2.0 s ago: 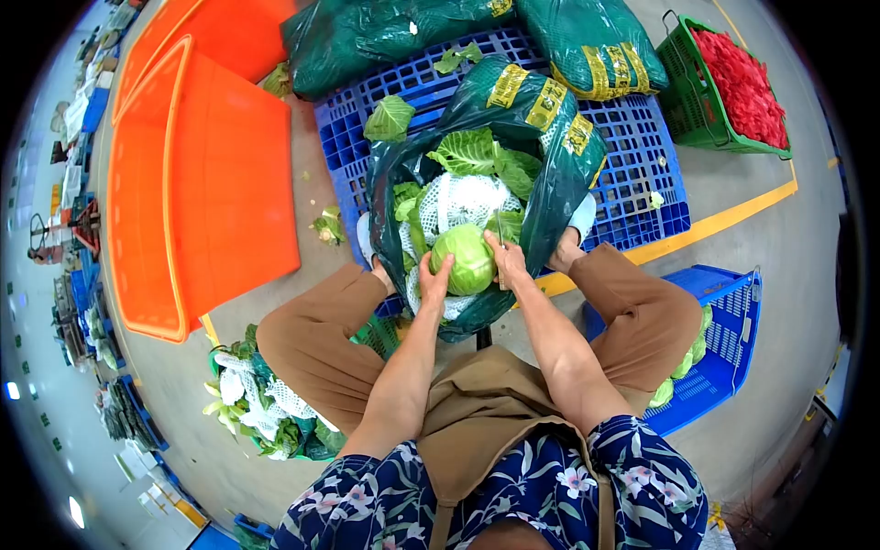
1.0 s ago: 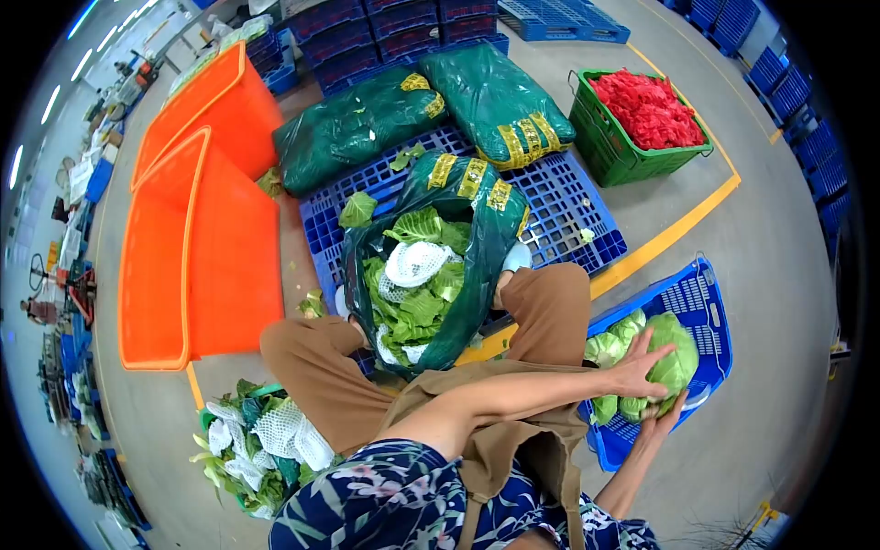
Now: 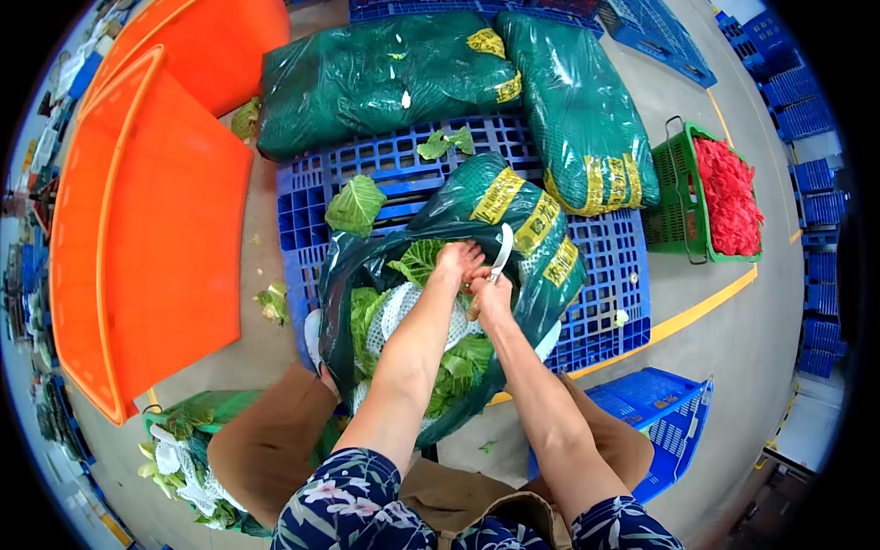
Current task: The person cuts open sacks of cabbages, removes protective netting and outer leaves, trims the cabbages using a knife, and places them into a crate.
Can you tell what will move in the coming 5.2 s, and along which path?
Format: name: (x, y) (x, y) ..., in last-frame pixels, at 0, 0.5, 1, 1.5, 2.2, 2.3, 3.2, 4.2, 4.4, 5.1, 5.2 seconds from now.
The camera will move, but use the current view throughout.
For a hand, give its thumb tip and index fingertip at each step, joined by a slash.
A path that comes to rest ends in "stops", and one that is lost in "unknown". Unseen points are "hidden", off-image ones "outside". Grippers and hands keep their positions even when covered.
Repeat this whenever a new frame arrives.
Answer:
pale green cabbage: hidden (486, 208) (474, 207) (447, 306) (427, 366) (426, 366) (420, 365) (422, 374) (416, 370) (409, 359) (409, 360)
curved knife with wooden handle: (500, 258) (528, 170) (508, 167) (488, 252) (468, 349) (461, 354) (455, 314) (462, 372) (458, 365) (413, 355) (407, 357)
white foam net sleeve: hidden (486, 209) (474, 208) (447, 306) (429, 352) (429, 352) (419, 317) (419, 303) stops
left hand: (461, 239)/(469, 235) (466, 195)/(454, 194) (451, 182)/(461, 189) (416, 271)/(443, 305) (414, 352)/(414, 346) (405, 348)/(406, 341) (381, 336)/(378, 331) (376, 400)/(382, 379) (381, 392)/(376, 371) (404, 390)/(400, 331) (401, 387)/(398, 331)
right hand: (473, 282)/(473, 274) (513, 191)/(519, 189) (497, 188)/(504, 179) (473, 277)/(478, 261) (445, 366)/(455, 349) (442, 365)/(451, 352) (453, 320)/(460, 320) (448, 388)/(456, 370) (447, 380)/(454, 360) (409, 369)/(414, 355) (406, 373)/(413, 359)

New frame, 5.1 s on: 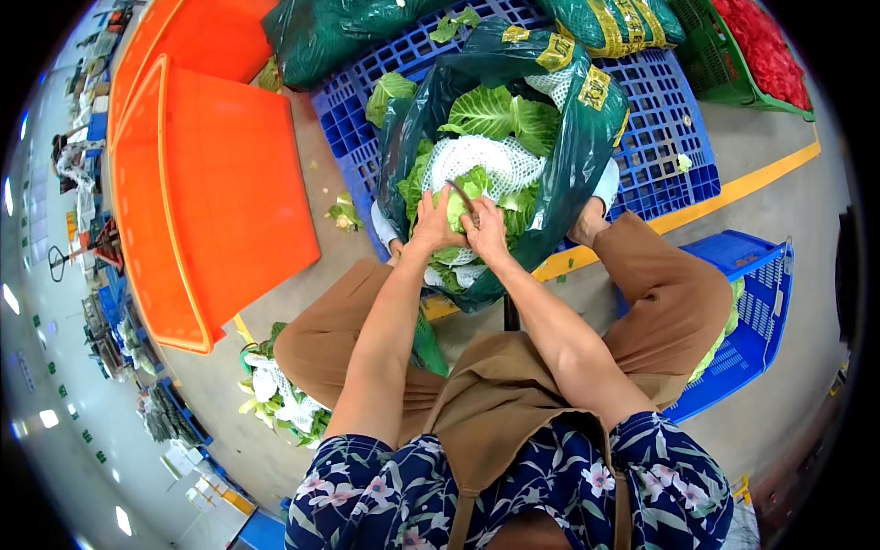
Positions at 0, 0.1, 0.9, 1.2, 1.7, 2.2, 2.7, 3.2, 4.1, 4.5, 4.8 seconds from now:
pale green cabbage: (463, 209) (464, 210) (463, 224) (469, 224) (476, 220) (483, 209) (454, 218) (460, 208) (478, 179) (477, 193) (452, 192)
curved knife with wooden handle: (466, 203) (460, 205) (514, 177) (515, 193) (517, 220) (512, 212) (508, 204) (498, 225) (530, 160) (518, 172) (568, 159)
left hand: (467, 244)/(450, 185) (465, 243)/(449, 187) (448, 206)/(430, 208) (457, 204)/(432, 203) (481, 190)/(438, 196) (482, 176)/(439, 188) (439, 186)/(438, 195) (490, 252)/(489, 238) (487, 200)/(474, 161) (488, 214)/(462, 169) (436, 195)/(424, 184)
right hand: (465, 218)/(467, 205) (462, 222)/(466, 207) (512, 189)/(518, 190) (502, 221)/(518, 218) (511, 237)/(517, 230) (514, 218)/(519, 215) (514, 222)/(518, 220) (480, 209)/(484, 216) (526, 187)/(543, 179) (493, 189)/(519, 185) (563, 181)/(575, 191)

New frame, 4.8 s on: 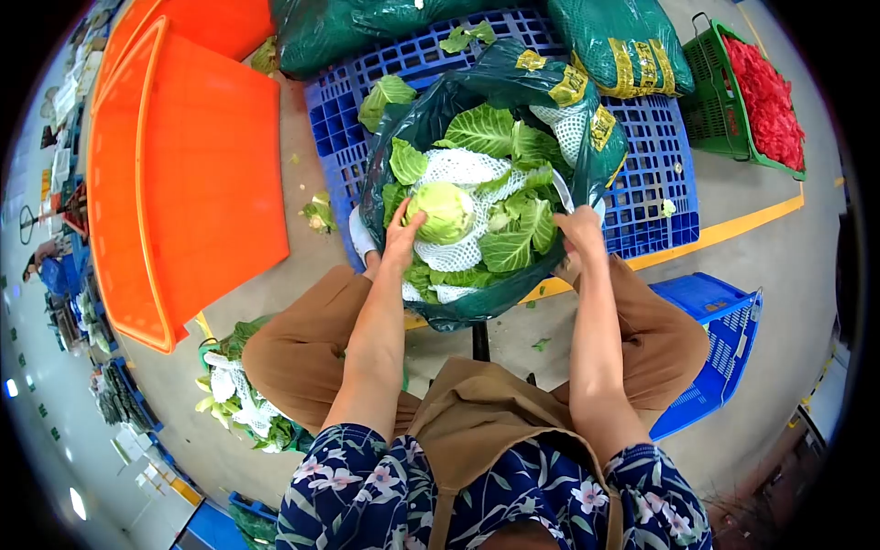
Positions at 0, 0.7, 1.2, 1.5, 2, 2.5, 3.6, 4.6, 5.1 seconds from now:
pale green cabbage: (440, 212) (437, 193) (448, 200) (452, 202) (453, 204) (443, 195) (436, 188) (411, 233) (331, 275)
curved knife with wooden handle: (564, 197) (457, 174) (524, 166) (497, 194) (492, 208) (497, 211) (505, 154) (567, 184) (529, 184)
white foam net sleeve: (459, 170) (459, 170) (459, 170) (459, 170) (459, 170) (459, 170) (459, 170) (472, 291) (484, 232)
left hand: (424, 214)/(412, 199) (421, 186)/(421, 173) (432, 199)/(432, 180) (436, 201)/(434, 182) (435, 200)/(433, 181) (422, 185)/(421, 170) (407, 174)/(414, 167) (352, 227)/(403, 191) (253, 293)/(305, 234)
right hand: (555, 218)/(565, 228) (443, 192)/(458, 171) (505, 178)/(505, 183) (470, 195)/(479, 207) (477, 223)/(481, 228) (491, 227)/(497, 232) (499, 166)/(506, 170) (530, 215)/(536, 179) (512, 213)/(518, 203)

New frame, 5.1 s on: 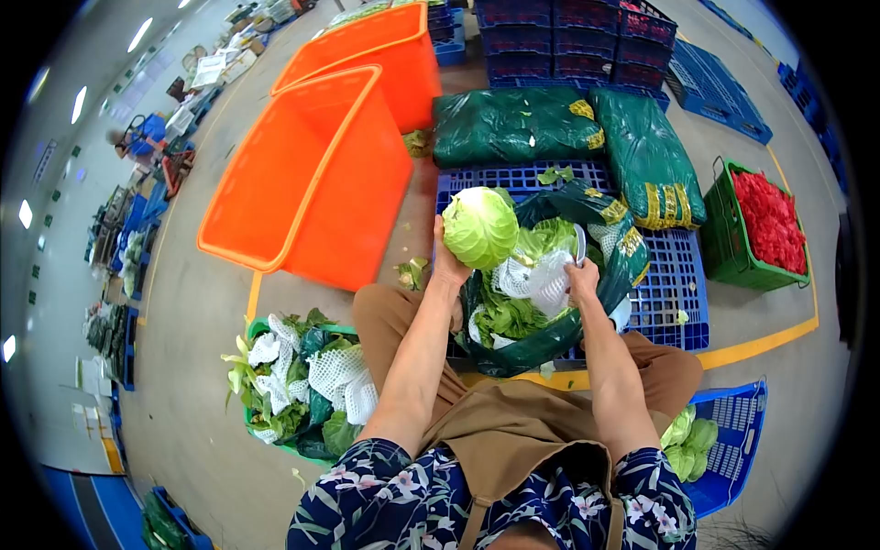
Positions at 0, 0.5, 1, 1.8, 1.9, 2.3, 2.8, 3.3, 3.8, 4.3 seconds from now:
pale green cabbage: (480, 227) (499, 235) (503, 245) (562, 281) (562, 280) (544, 290) (541, 300) (537, 296) (555, 302) (546, 295)
curved knife with wooden handle: (580, 249) (540, 251) (564, 285) (572, 327) (572, 327) (570, 335) (566, 332) (588, 307) stops
white foam net sleeve: (547, 279) (571, 230) stops
left hand: (436, 214)/(474, 204) (459, 219)/(491, 215) (460, 221)/(497, 220) (559, 290)/(554, 285) (563, 291)/(560, 287) (572, 238)/(573, 224) (560, 293)/(568, 281) (535, 240)/(533, 237) (583, 281)/(583, 271) (574, 262)/(573, 250)
right hand: (567, 265)/(572, 263) (525, 274)/(535, 244) (560, 244)/(556, 235) (585, 306)/(591, 273) (586, 306)/(591, 272) (590, 312)/(571, 277) (581, 310)/(562, 279) (593, 312)/(557, 282) (608, 316)/(573, 280) (604, 311)/(564, 283)

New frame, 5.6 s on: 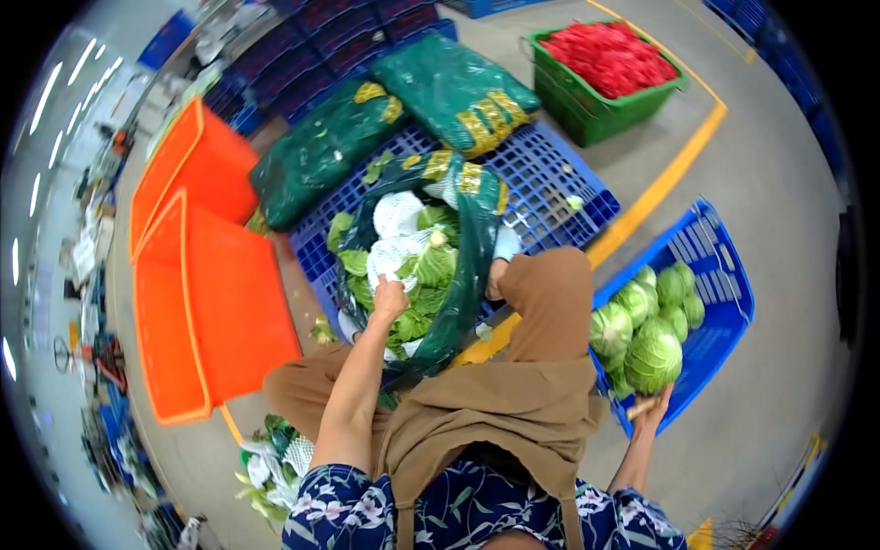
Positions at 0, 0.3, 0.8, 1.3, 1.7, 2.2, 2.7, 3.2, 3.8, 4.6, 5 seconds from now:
pale green cabbage: (653, 359) (644, 331) hidden hidden hidden hidden hidden hidden hidden hidden hidden
pale green cabbage: hidden hidden (426, 169) (434, 175) (403, 191) (394, 275) (389, 270) (374, 263) (368, 273) (375, 279) (398, 290)
curved knife with wooden handle: (646, 404) (688, 343) (443, 198) (447, 156) (446, 190) (433, 233) (420, 275) (419, 285) (417, 294) (412, 240) (433, 262)
green plastic sack with yellow tape: (421, 264) (421, 264) (428, 247) (430, 248) (423, 258) stops
white foam net sleeve: hidden hidden (432, 172) (437, 183) (414, 212) (379, 255) (374, 243) (374, 243) (386, 259) (379, 255) (379, 255)
left hand: (402, 290)/(402, 284) (416, 253)/(416, 248) (418, 180)/(416, 184) (422, 175)/(436, 178) (399, 204)/(398, 225) (407, 301)/(384, 294) (392, 274)/(384, 263) (369, 252)/(368, 254) (364, 261)/(366, 266) (379, 270)/(371, 270) (418, 298)/(409, 279)
right hand: (671, 383)/(661, 373) (676, 333)/(682, 333) (431, 190)/(424, 189) (455, 165)/(456, 160) (437, 187)/(429, 178) (393, 277)/(393, 266) (418, 291)/(421, 291) (404, 302)/(395, 291) (418, 294)/(417, 295) (408, 245)/(417, 244) (427, 264)/(433, 266)

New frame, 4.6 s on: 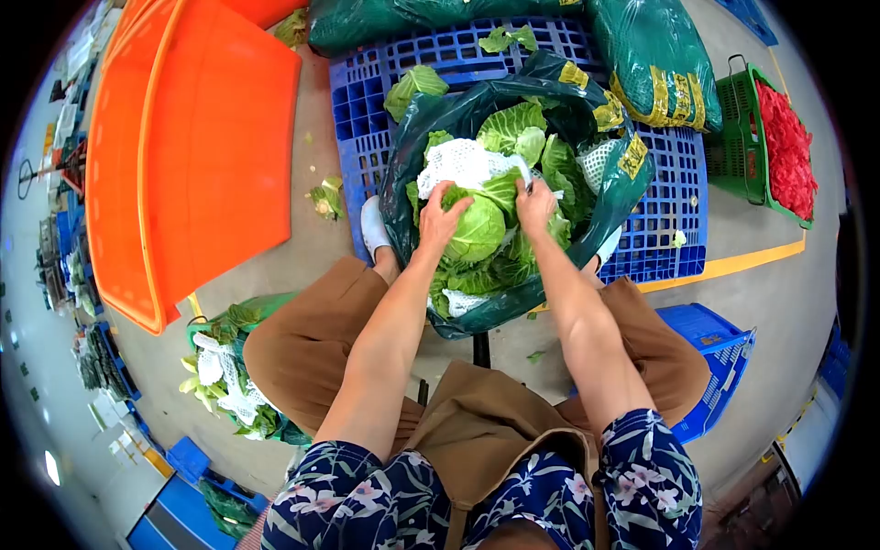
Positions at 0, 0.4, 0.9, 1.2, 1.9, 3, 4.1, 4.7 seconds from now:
pale green cabbage: (470, 228) (497, 267) (489, 269) (482, 257) (477, 233) (489, 291) (490, 277) (475, 281)
curved knife with wooden handle: (524, 176) (532, 218) (518, 251) (529, 246) (507, 211) (502, 246) (538, 193) (512, 307)
left hand: (469, 200)/(451, 186) (506, 273)/(509, 244) (488, 215)/(473, 206) (500, 278)/(461, 239) (487, 259)/(451, 207) (508, 303)/(464, 271) (498, 299)/(465, 251) (453, 269)/(449, 245)
right hand: (517, 180)/(527, 184) (525, 217)/(528, 219) (495, 268)/(519, 238) (508, 253)/(520, 248) (500, 218)/(514, 206) (486, 256)/(504, 235) (509, 204)/(513, 206) (514, 272)/(510, 271)

